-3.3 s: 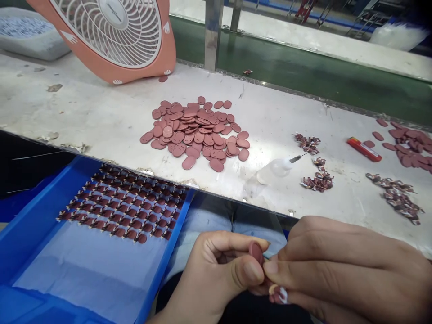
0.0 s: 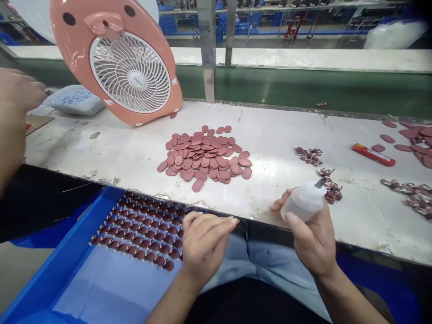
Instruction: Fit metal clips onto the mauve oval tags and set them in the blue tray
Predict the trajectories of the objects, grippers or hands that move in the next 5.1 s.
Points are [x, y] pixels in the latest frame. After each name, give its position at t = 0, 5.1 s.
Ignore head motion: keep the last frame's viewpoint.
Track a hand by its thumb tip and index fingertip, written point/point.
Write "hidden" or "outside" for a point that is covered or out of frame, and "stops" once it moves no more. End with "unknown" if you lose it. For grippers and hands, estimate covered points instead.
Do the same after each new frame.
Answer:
clear glue bottle with needle tip: [304, 202] [268, 183]
right hand: [281, 209]/[281, 196] [318, 195]/[312, 187]

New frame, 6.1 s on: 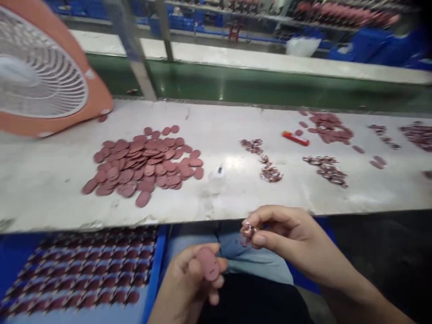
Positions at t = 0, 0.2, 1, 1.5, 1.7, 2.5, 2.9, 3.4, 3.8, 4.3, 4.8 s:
mauve oval tag: hidden [207, 274] [205, 274] [201, 273] [199, 274] [188, 277] [181, 279] [168, 252] [130, 286] [143, 307] [142, 307]
small metal clip: [247, 233] [223, 260] [213, 277] [209, 289] [206, 291] [196, 284] [186, 285] [162, 273] [117, 302] [134, 311] [134, 308]
right hand: [246, 235]/[241, 231] [228, 265]/[224, 263] [221, 279]/[211, 284] [217, 290]/[210, 299] [215, 288]/[207, 298] [202, 300]/[182, 279] [195, 287]/[175, 283] [180, 269]/[166, 269] [160, 306]/[151, 309] [189, 281]/[176, 288] [208, 254]/[194, 257]

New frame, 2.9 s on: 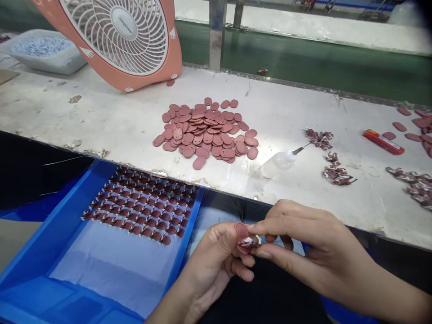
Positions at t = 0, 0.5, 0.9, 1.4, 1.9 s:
mauve oval tag: [242, 235] [227, 209] [178, 226] [175, 246] [176, 245]
small metal clip: [250, 241] [221, 224] [169, 233] [169, 246] [170, 243]
left hand: [237, 227]/[250, 246] [224, 233]/[218, 228] [173, 232]/[172, 234] [170, 246]/[171, 247] [171, 243]/[169, 242]
right hand: [260, 246]/[246, 235] [236, 228]/[229, 221] [215, 249]/[209, 248] [237, 240]/[227, 241] [256, 226]/[248, 222]

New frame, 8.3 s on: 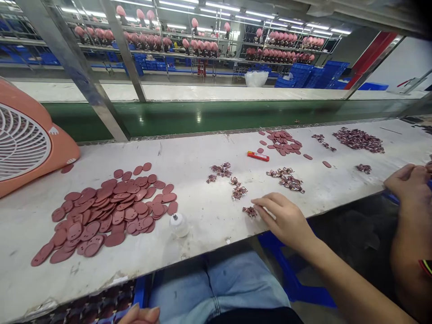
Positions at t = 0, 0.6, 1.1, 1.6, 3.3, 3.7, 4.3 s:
small metal clip: [250, 212] [217, 283] outside outside hidden hidden outside
right hand: [253, 209]/[251, 203] [223, 285]/[217, 281] outside outside unknown

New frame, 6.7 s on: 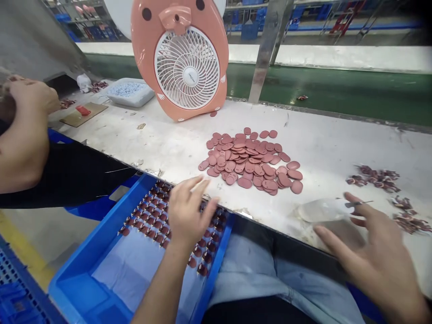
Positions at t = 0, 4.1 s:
left hand: [211, 199]/[202, 184] [297, 286]/[288, 262]

